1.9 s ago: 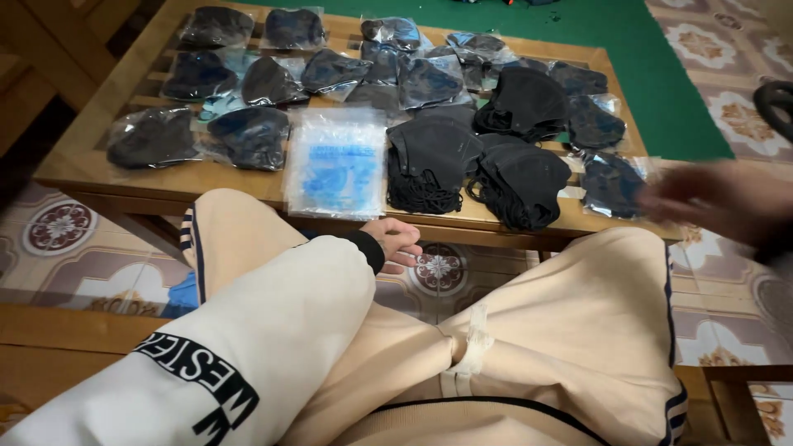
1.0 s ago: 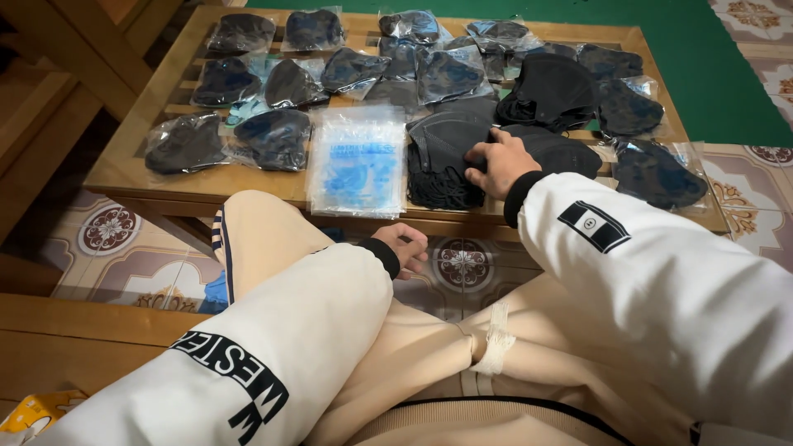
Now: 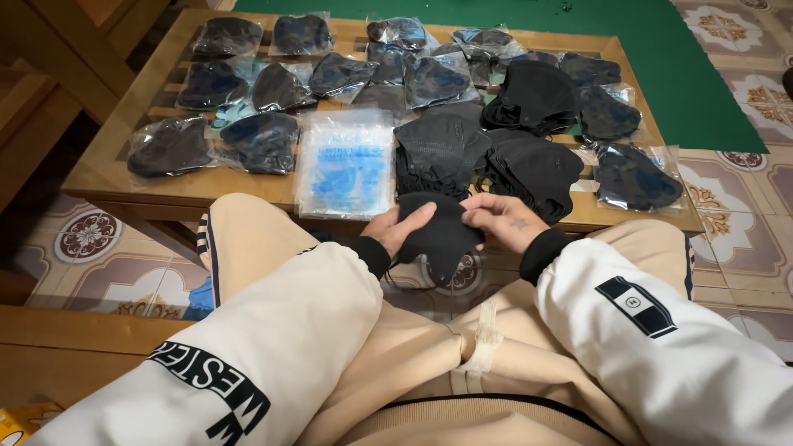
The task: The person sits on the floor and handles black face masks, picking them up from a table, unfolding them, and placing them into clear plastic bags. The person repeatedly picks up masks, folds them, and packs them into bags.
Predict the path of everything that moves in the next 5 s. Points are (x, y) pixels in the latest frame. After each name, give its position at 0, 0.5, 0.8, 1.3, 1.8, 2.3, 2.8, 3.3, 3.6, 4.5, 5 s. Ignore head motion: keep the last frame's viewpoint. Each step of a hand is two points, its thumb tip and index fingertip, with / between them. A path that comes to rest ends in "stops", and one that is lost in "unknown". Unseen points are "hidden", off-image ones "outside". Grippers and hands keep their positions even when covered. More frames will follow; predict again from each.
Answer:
black face mask: (436, 230) (406, 228) (406, 226) (397, 217) (398, 218) (399, 217) (386, 200) hidden hidden hidden hidden
black face mask: (440, 147) (440, 147) (440, 147) (440, 147) (431, 146) (455, 143) (436, 211) (420, 214) (418, 220) (421, 220) (405, 218)
left hand: (449, 208)/(432, 207) (392, 213)/(381, 221) (389, 211)/(377, 218) (383, 202)/(369, 209) (385, 203)/(374, 209) (388, 204)/(373, 207) (400, 203)/(388, 204) (405, 190)/(391, 202) (408, 186)/(393, 204) (395, 171)/(413, 185) (389, 196)/(374, 208)
right hand: (463, 218)/(460, 212) (484, 227)/(476, 225) (484, 223)/(476, 226) (460, 154)/(457, 147) (456, 158)/(453, 149) (493, 128)/(496, 112) (475, 195)/(472, 188) (456, 206)/(460, 202) (447, 204)/(447, 210) (445, 198)/(440, 206) (462, 165)/(459, 161)

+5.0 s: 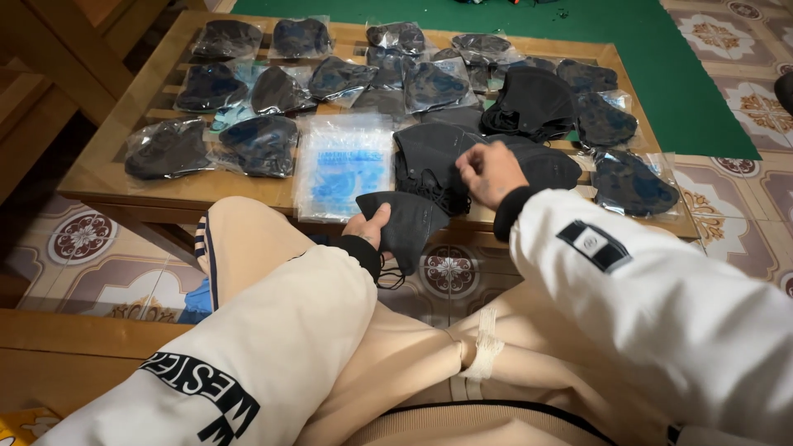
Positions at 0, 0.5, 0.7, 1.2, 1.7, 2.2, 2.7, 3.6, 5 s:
black face mask: (434, 151) (434, 151) (430, 150) (448, 149) (469, 188) (420, 225) (424, 231) (422, 223) (407, 222)
left hand: (390, 202)/(375, 213) (388, 202)/(374, 215) (391, 202)/(376, 215) (390, 202)/(376, 213) (389, 196)/(372, 206) (406, 200)/(398, 208) (403, 188)/(394, 208) (388, 178)/(409, 183) (395, 206)/(375, 217)
right hand: (463, 171)/(460, 167) (445, 175)/(442, 164) (449, 167)/(450, 157) (481, 148)/(482, 135) (508, 178)/(503, 171) (454, 208)/(459, 206) (457, 212)/(464, 202) (444, 204)/(444, 217) (477, 163)/(481, 158)

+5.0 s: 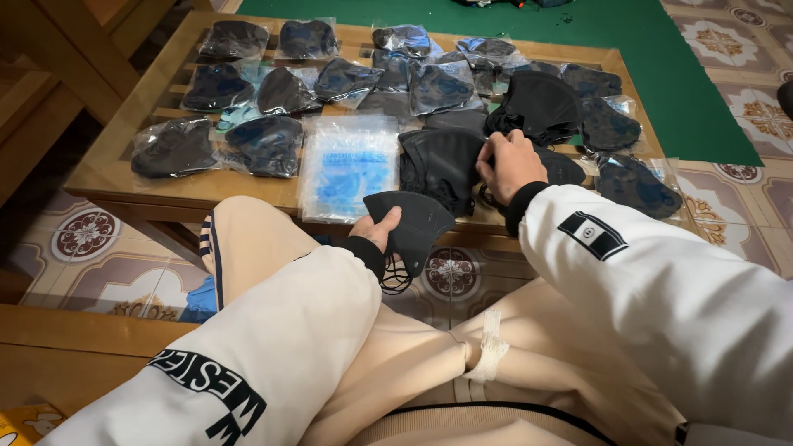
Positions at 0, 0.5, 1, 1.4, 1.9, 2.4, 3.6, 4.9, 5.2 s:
black face mask: (446, 155) (501, 183) (419, 224) (422, 224) (424, 225) (418, 220) (406, 224) hidden hidden
black face mask: hidden hidden (446, 156) (446, 156) (446, 156) (446, 156) (443, 160) (436, 227) (430, 227)
left hand: (399, 208)/(378, 218) (392, 198)/(374, 208) (408, 204)/(400, 203) (391, 162)/(397, 193) (381, 176)/(411, 172) (407, 196)/(389, 209) (381, 205)/(363, 217) (416, 173)/(412, 203) (420, 190)/(406, 211)
right hand: (481, 166)/(485, 161) (535, 182)/(531, 177) (456, 212)/(456, 207) (455, 207)/(460, 205) (455, 213)/(450, 224) (438, 186)/(441, 194) (475, 168)/(475, 163) (458, 214)/(462, 210) (452, 205)/(454, 197)

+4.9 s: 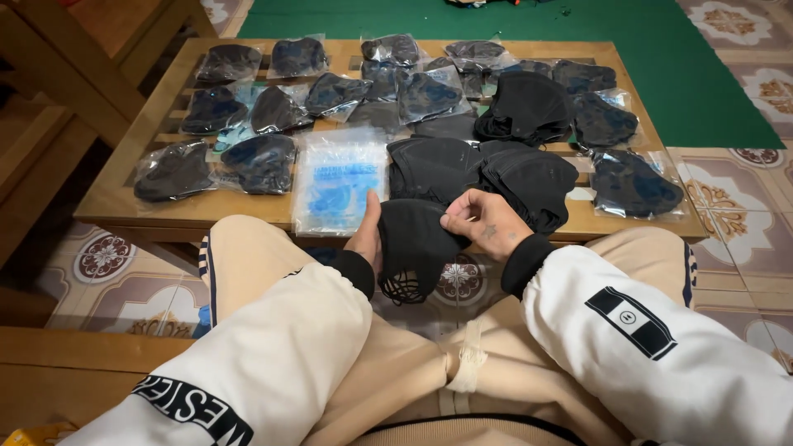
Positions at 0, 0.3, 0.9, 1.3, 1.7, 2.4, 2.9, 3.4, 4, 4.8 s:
black face mask: (418, 235) (412, 235) (413, 230) (407, 230) (398, 231) (401, 234) (400, 233) (374, 212) hidden hidden
black face mask: (434, 165) (434, 165) (434, 165) (434, 165) (434, 165) (433, 165) (445, 160) (434, 226) (410, 236) (409, 235)
left hand: (391, 184)/(398, 211) (398, 200)/(392, 219) (364, 173)/(399, 174) (400, 210)/(385, 225) (371, 216)/(358, 228) (382, 214)/(369, 224) (381, 213)/(370, 223) (381, 214)/(371, 216) (371, 186)/(388, 208) (364, 195)/(399, 187)
right hand: (444, 220)/(449, 216) (436, 212)/(440, 203) (437, 200)/(432, 214) (450, 194)/(452, 195) (449, 186)/(449, 172) (469, 163)/(472, 151) (480, 138)/(481, 133) (466, 194)/(459, 192) (447, 217)/(453, 215) (433, 214)/(432, 229)

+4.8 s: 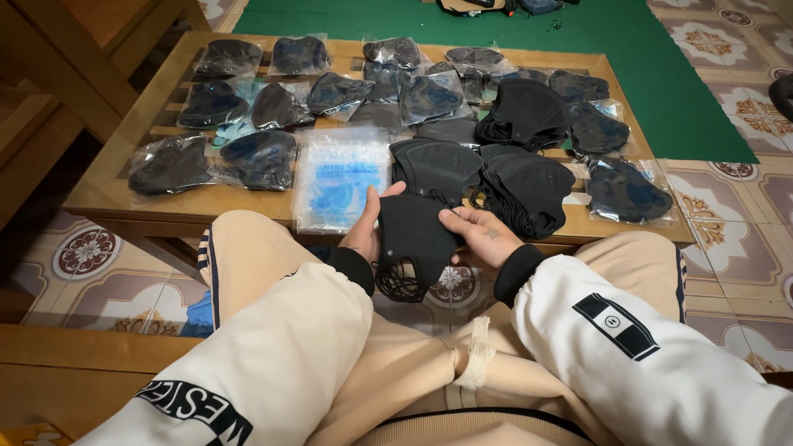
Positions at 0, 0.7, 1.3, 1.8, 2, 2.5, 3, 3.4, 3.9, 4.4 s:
black face mask: (415, 232) (402, 231) (396, 222) hidden hidden hidden hidden hidden hidden hidden
black face mask: (436, 166) (436, 166) (455, 168) (410, 226) (410, 230) (416, 233) (414, 229) (402, 229) stops
left hand: (374, 190)/(406, 184) (385, 208)/(368, 222) (377, 206)/(361, 221) (377, 204)/(366, 211) (387, 206)/(380, 211) (396, 200)/(386, 215) (373, 186)/(400, 182) (398, 212)/(379, 222) (378, 218)/(365, 228) (385, 214)/(374, 224)
right hand: (439, 212)/(436, 227) (458, 180)/(457, 173) (496, 154)/(491, 143) (452, 214)/(452, 208) (447, 213)/(453, 214) (443, 213)/(447, 213) (439, 209)/(435, 223) (449, 196)/(451, 196) (447, 183)/(447, 173) (467, 162)/(473, 142)

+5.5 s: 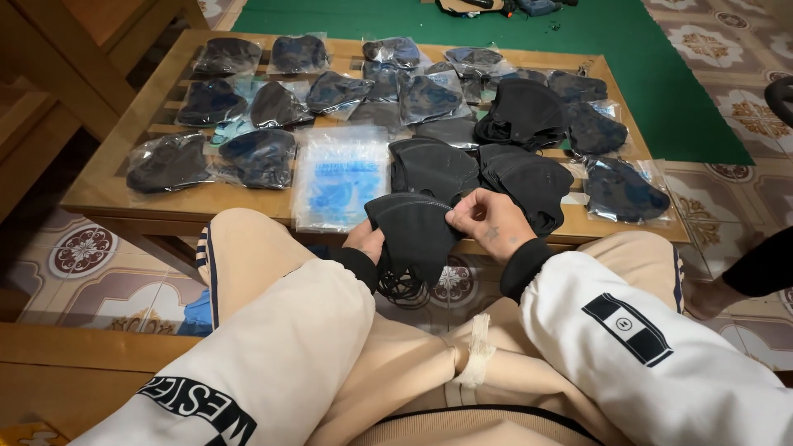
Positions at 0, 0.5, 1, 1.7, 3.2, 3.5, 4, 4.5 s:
black face mask: (413, 230) (417, 234) (417, 232) (405, 233) (404, 233) (392, 224) hidden hidden
black face mask: (434, 165) (434, 165) (434, 165) (434, 165) (439, 165) (466, 157) (411, 229) (419, 233)
left hand: (390, 216)/(384, 213) (386, 202)/(379, 217) (377, 187)/(397, 180) (404, 213)/(376, 223) (390, 212)/(368, 218) (378, 206)/(354, 214) (387, 213)/(379, 210) (388, 190)/(397, 200)
right hand: (450, 217)/(454, 216) (448, 216)/(455, 212) (443, 214)/(437, 228) (444, 213)/(444, 213) (481, 155)/(482, 148) (507, 141)/(507, 134) (458, 215)/(454, 209) (451, 214)/(456, 213)

